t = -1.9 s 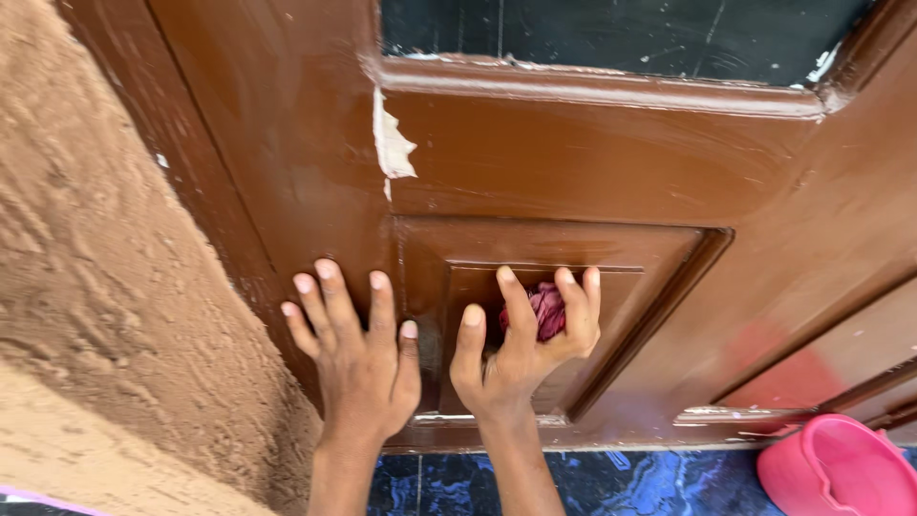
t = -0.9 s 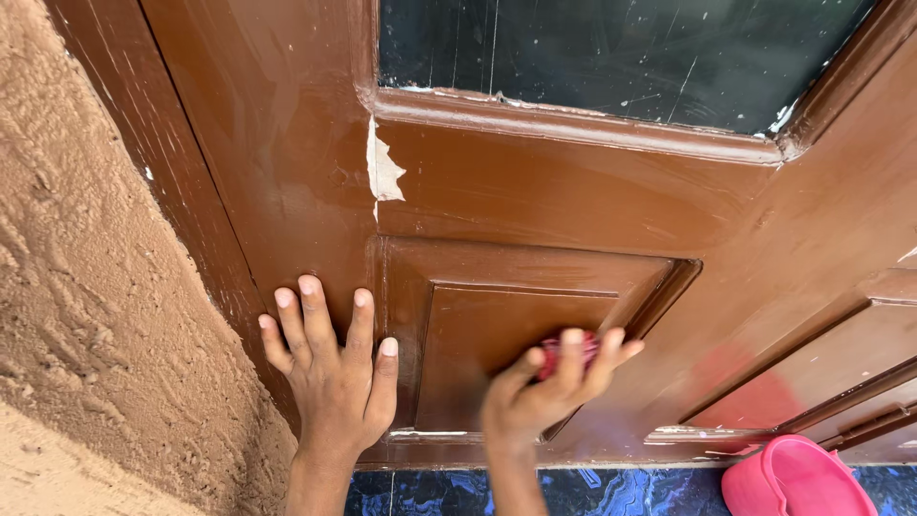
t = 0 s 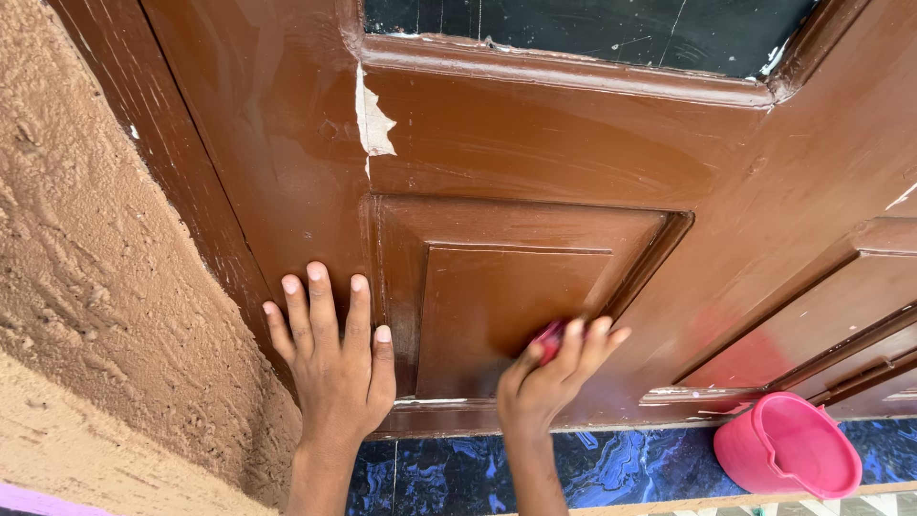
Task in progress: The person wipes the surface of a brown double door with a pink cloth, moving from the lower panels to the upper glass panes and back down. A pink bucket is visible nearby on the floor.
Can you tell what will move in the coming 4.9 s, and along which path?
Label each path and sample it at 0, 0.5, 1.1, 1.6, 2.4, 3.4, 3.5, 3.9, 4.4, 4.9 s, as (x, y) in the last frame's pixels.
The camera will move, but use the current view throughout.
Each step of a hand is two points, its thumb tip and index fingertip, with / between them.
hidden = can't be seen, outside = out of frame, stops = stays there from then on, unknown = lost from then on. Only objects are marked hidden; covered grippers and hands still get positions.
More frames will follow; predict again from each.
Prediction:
pink cloth: (553, 341) (524, 389) (524, 365) (493, 356) (506, 297) (576, 129) (554, 129) (366, 87) (380, 220) (317, 315)
left hand: (381, 330)/(358, 277) (382, 337)/(359, 288) (383, 340)/(361, 291) (370, 347)/(362, 297) (471, 347)/(480, 283) (678, 175)/(585, 68) (654, 202)/(600, 81) (384, 65)/outside (375, 222)/(409, 174) (332, 307)/(322, 277)
right hand: (540, 345)/(575, 328) (517, 390)/(541, 373) (506, 362)/(540, 353) (474, 355)/(501, 345) (504, 312)/(518, 265) (738, 178)/(765, 153) (719, 182)/(756, 155) (751, 142)/(849, 76) (691, 82)/outside (498, 278)/(570, 241)

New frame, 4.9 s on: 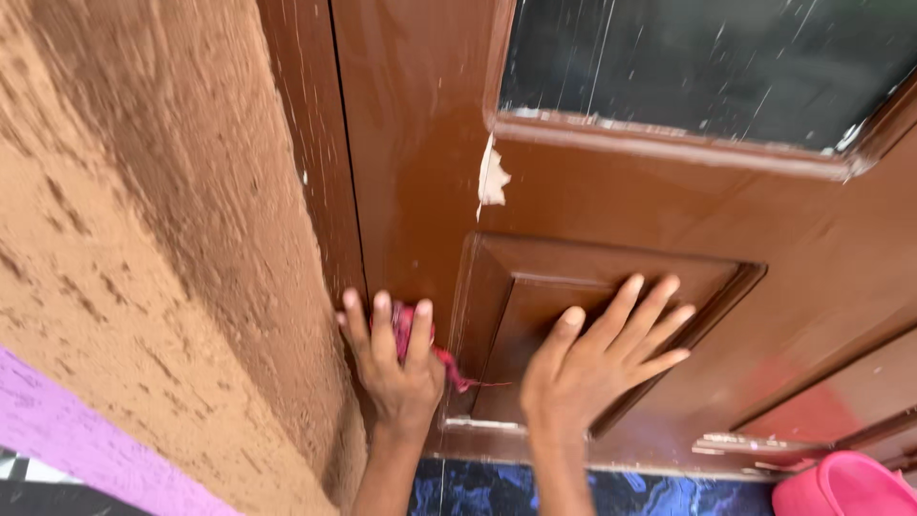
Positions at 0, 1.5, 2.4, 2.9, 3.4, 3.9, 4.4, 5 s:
pink cloth: (410, 331) (425, 443) (551, 431) (756, 323) (848, 203) outside hidden hidden
left hand: (421, 325)/(418, 298) (435, 429)/(424, 444) (560, 420)/(547, 423) (747, 326)/(766, 316) (827, 182)/outside outside unknown
right hand: (576, 310)/(645, 280) (548, 450)/(565, 414) (691, 459)/(717, 453) (752, 450)/(768, 440) outside outside unknown

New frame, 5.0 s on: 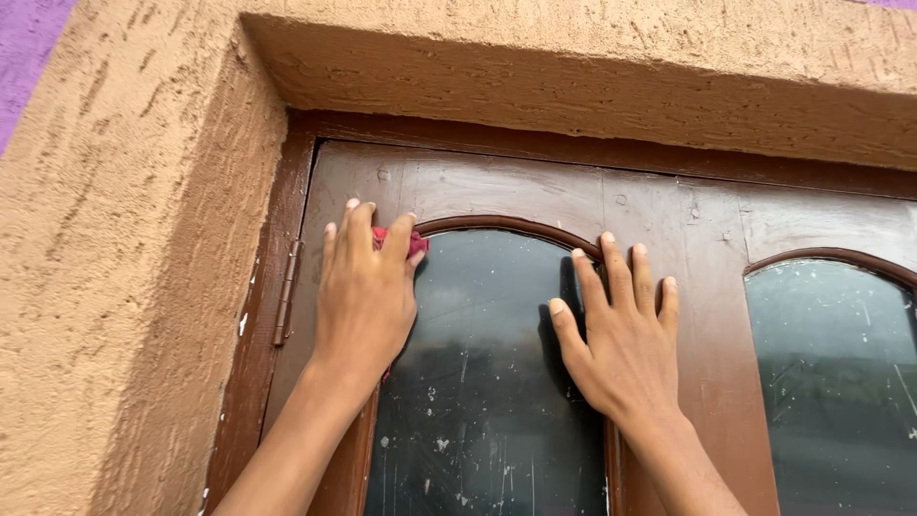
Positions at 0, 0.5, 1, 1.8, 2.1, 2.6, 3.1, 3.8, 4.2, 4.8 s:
pink cloth: (397, 242) (463, 170) (555, 212) (693, 278) (714, 291) (750, 324) (773, 421) outside outside outside
left hand: (407, 255)/(398, 223) (463, 180)/(469, 173) (559, 217)/(567, 204) (699, 306)/(714, 274) (708, 316)/(730, 277) (752, 352)/(768, 304) (778, 434)/(789, 411) outside outside outside
right hand: (559, 302)/(583, 250) (596, 308)/(629, 270) (703, 305)/(709, 259) (748, 342)/(747, 297) (785, 355)/(788, 305) (805, 364)/(813, 313) (846, 425)/(848, 367) outside/(885, 462) outside outside

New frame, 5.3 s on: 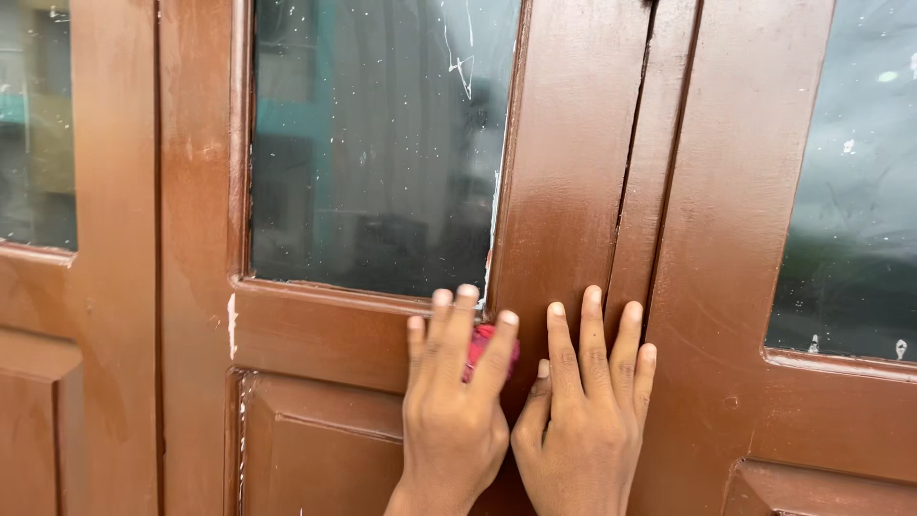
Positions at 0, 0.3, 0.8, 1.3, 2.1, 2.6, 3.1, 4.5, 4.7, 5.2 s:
pink cloth: (484, 351) (361, 330) (203, 318) (187, 410) outside outside outside outside (400, 434) (360, 421)
left hand: (486, 354)/(505, 312) (372, 348)/(374, 290) (222, 336)/(223, 282) (186, 426)/(208, 379) outside/(240, 485) outside outside outside/(396, 484) (402, 440)/(418, 407) (346, 433)/(384, 411)
right hand: (547, 371)/(556, 307) (550, 377)/(567, 325) (513, 380)/(544, 322) (266, 383)/(289, 322) outside/(290, 495) outside outside outside outside/(492, 467) (469, 508)/(490, 448)

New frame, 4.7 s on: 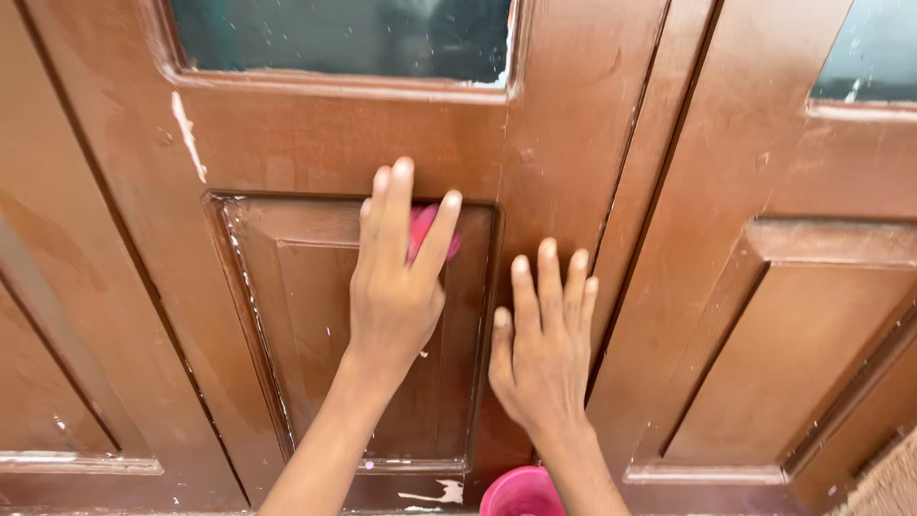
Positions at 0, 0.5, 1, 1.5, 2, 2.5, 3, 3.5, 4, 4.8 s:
pink cloth: (427, 234) (386, 222) (306, 243) (263, 293) (277, 329) (302, 406) (313, 431) (405, 461) (299, 456) (391, 469)
left hand: (429, 241)/(445, 203) (372, 238)/(412, 207) (299, 258)/(333, 219) (258, 318)/(280, 281) (276, 333)/(285, 312) (303, 412)/(305, 382) (321, 446)/(321, 433) (429, 486)/(424, 465) (301, 448)/(271, 460) (226, 418)/(183, 378)
right hand: (504, 307)/(522, 254) (503, 291)/(521, 235) (474, 308)/(504, 258) (421, 364)/(465, 315) (380, 381)/(422, 349) (382, 407)/(405, 369) (380, 441)/(413, 401) (391, 476)/(434, 425) (349, 500)/(382, 465) (386, 448)/(423, 463)

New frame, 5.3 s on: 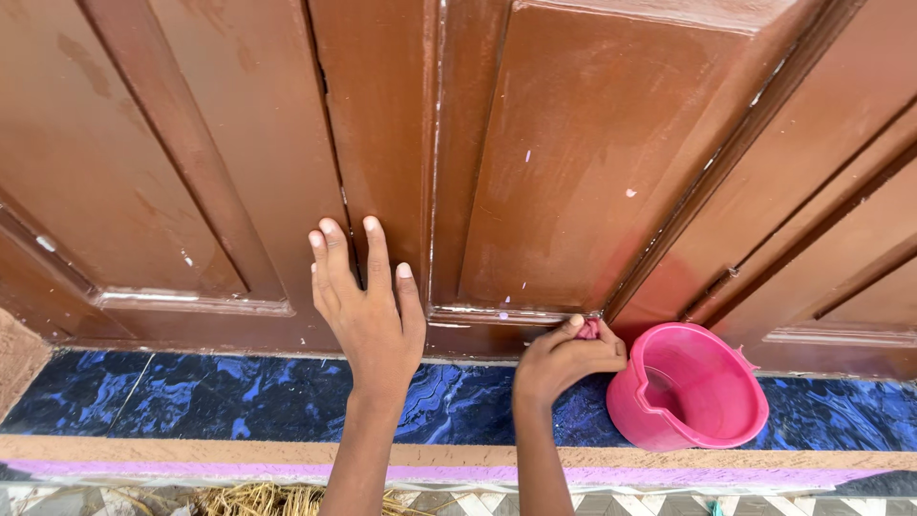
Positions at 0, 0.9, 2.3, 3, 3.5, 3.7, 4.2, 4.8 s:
pink cloth: (587, 330) (579, 336) outside hidden hidden hidden hidden hidden
left hand: (398, 271)/(369, 226) (529, 277)/(499, 235) outside unknown
right hand: (574, 315)/(590, 324) (573, 350)/(574, 339) outside unknown

